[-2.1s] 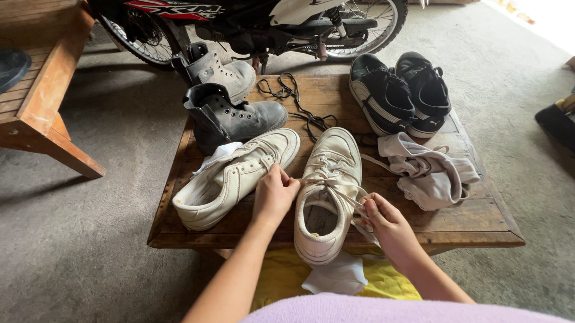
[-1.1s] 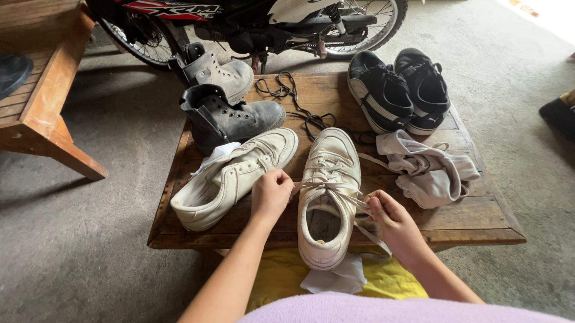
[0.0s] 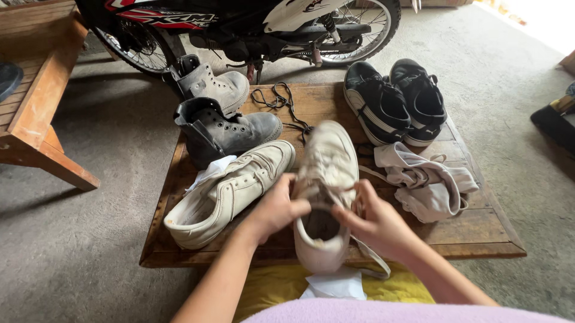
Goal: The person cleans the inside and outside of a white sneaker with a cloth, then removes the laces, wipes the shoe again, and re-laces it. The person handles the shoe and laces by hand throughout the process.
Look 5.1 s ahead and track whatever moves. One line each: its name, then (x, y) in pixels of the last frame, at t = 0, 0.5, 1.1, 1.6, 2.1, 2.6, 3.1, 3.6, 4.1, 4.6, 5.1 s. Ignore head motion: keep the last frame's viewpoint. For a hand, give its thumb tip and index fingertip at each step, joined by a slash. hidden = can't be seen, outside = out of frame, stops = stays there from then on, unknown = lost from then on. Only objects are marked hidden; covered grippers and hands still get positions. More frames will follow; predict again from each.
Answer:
white laced sneaker: (325, 193) (318, 109) (320, 101) (334, 102) stops
white unlaced sneaker: (229, 195) (229, 195) (229, 195) (244, 175) (243, 186) (294, 191) (301, 191) stops
light grey cloth: (425, 181) (425, 181) (425, 181) (421, 170) (407, 180) (394, 167) (357, 196) (362, 191) (352, 202) (345, 205) (340, 203)
small white wipe: (211, 171) (211, 171) (211, 171) (211, 171) (225, 164) (278, 160) (259, 187) (245, 195) (258, 188) (283, 149) (292, 145)
left hand: (307, 205)/(303, 181) (305, 106)/(304, 110) (310, 104)/(296, 99) (275, 163)/(265, 145) (237, 177)/(230, 167) (285, 159)/(283, 158) (254, 184)/(262, 170) (345, 186)/(336, 161) (268, 181)/(241, 174) (280, 148)/(281, 136) (283, 145)/(284, 136)
right hand: (336, 212)/(350, 198) (355, 180)/(358, 178) (361, 184)/(360, 181) (405, 182)/(420, 152) (411, 189)/(421, 175) (419, 139)/(400, 149) (349, 199)/(372, 167) (381, 177)/(370, 162) (369, 174)/(355, 182) (356, 189)/(347, 189) (305, 207)/(341, 184)

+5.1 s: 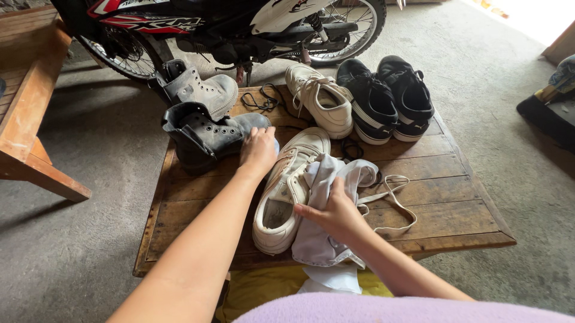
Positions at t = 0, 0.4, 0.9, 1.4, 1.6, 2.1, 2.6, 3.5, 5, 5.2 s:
white unlaced sneaker: (287, 190) (287, 190) (287, 190) (287, 190) (287, 190) (287, 190) (287, 190) (287, 190) (299, 194) (297, 190)
light grey cloth: (330, 202) (328, 203) (329, 204) (328, 205) (329, 204) (329, 206) (328, 206) (335, 204) (339, 186) (338, 200)
small white wipe: (274, 146) (255, 170) stops
black ankle boot: (211, 135) (211, 135) (208, 137) (207, 136) (205, 137) (209, 136) (199, 134) (203, 158) (207, 155) (207, 155)
left hand: (271, 146)/(271, 137) (264, 149)/(242, 111) (255, 158)/(237, 110) (257, 160)/(253, 111) (253, 165)/(253, 114) (249, 160)/(238, 115) (226, 156)/(229, 119) (261, 173)/(251, 141) (301, 152)/(292, 150) (293, 123)/(295, 134)
right hand: (294, 208)/(330, 183) (296, 209)/(332, 184) (296, 210)/(330, 189) (294, 207)/(338, 188) (293, 206)/(338, 186) (294, 206)/(336, 186) (293, 205)/(335, 188) (311, 205)/(327, 186) (320, 192)/(330, 175) (322, 188)/(320, 182)

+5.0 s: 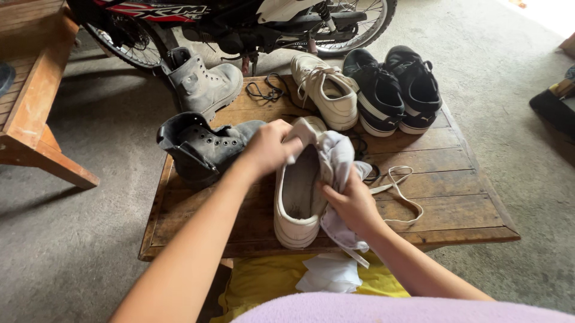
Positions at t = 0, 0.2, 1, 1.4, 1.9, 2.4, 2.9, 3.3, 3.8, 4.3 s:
light grey cloth: (340, 179) (338, 194) (307, 137) (306, 153) (338, 192) (342, 201) (348, 214) (330, 169) (349, 201) (318, 210)
left hand: (302, 144)/(293, 143) (295, 115)/(297, 126) (282, 123)/(295, 123) (279, 100)/(297, 112) (298, 114)/(295, 125) (309, 168)/(281, 147) (285, 151)/(285, 164) (293, 161)/(291, 162) (304, 167)/(297, 151) (301, 145)/(296, 145)
right hand: (320, 185)/(332, 169) (322, 181)/(321, 175) (301, 152)/(286, 134) (312, 175)/(299, 165) (330, 172)/(332, 162) (325, 176)/(332, 168) (334, 176)/(334, 181) (317, 199)/(336, 157) (321, 145)/(324, 158) (307, 205)/(301, 198)

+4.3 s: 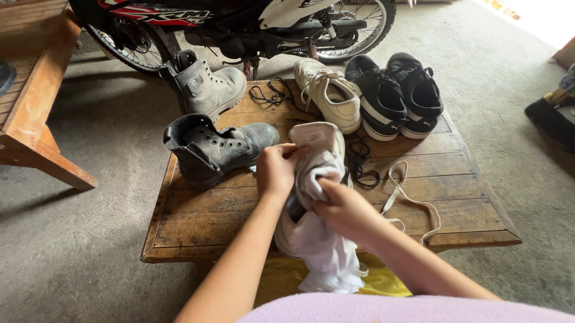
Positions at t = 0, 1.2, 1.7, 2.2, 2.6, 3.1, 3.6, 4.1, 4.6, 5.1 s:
white unlaced sneaker: (307, 184) (313, 176) (322, 187) (302, 172) (311, 164) (284, 148) (316, 158) (335, 182) (332, 180) (314, 188)
light grey cloth: (323, 211) (345, 222) (364, 204) (343, 188) (342, 188) (365, 197) (349, 184) (382, 174) (381, 172) (364, 169)
left hand: (307, 147)/(301, 147) (294, 159)/(298, 158) (301, 166)/(312, 164) (281, 148)/(309, 154) (292, 143)/(300, 146) (276, 134)/(269, 120) (295, 143)/(298, 146) (313, 162)/(338, 166) (310, 164)/(330, 170) (291, 166)/(318, 170)
right hand: (312, 206)/(306, 199) (316, 182)/(305, 177) (316, 170)/(313, 170) (319, 198)/(327, 202) (323, 193)/(319, 184) (373, 160)/(360, 167) (326, 158)/(317, 155) (322, 164)/(318, 161) (322, 173)/(323, 171) (318, 191)/(326, 190)

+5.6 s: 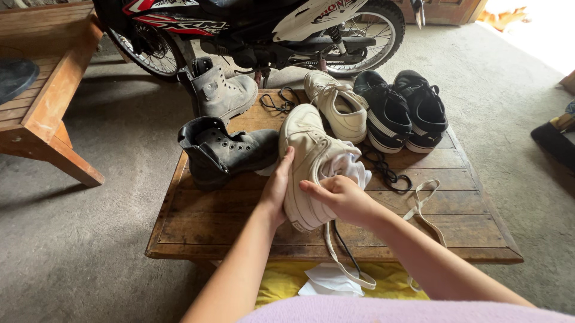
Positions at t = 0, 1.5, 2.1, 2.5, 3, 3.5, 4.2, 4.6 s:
white unlaced sneaker: (308, 166) (319, 204) (326, 197) (330, 172) (314, 153) (301, 135) (319, 159) (309, 173)
light grey cloth: (346, 169) (331, 151) (341, 126) (354, 142) (373, 164) (315, 164) (346, 144) (319, 161)
left hand: (291, 149)/(310, 152) (300, 164)/(304, 159) (307, 164)/(318, 162) (299, 150)/(317, 156) (283, 136)/(305, 139) (278, 133)/(295, 130) (291, 153)/(326, 145) (276, 165)/(286, 160)
right hand: (306, 189)/(317, 211) (316, 165)/(315, 160) (336, 137)/(333, 130) (356, 138)/(339, 144) (391, 147)/(372, 147) (302, 186)/(308, 173) (343, 152)/(339, 140) (308, 162)/(313, 162)

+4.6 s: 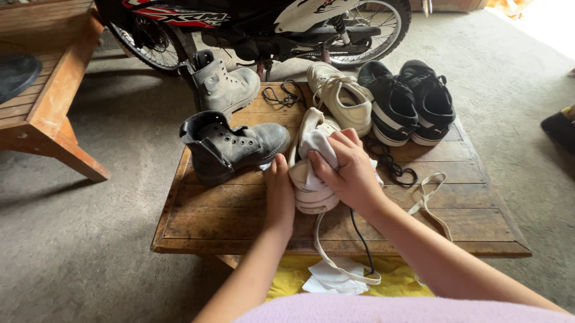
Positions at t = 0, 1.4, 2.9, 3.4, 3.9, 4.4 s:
white unlaced sneaker: (313, 166) (304, 147) (317, 172) (313, 171) (316, 179) (317, 178)
light grey cloth: (322, 154) (317, 178) (365, 178) (363, 168) (320, 116) (325, 129)
left hand: (279, 159)/(289, 154) (266, 166)/(273, 180) (324, 182)/(299, 150) (306, 116)/(306, 119) (305, 122)/(312, 120) (301, 117)/(309, 125)
right hand: (311, 155)/(316, 155) (307, 190)/(307, 169) (362, 166)/(347, 158) (359, 158)/(344, 149) (325, 135)/(317, 117) (325, 149)/(318, 136)

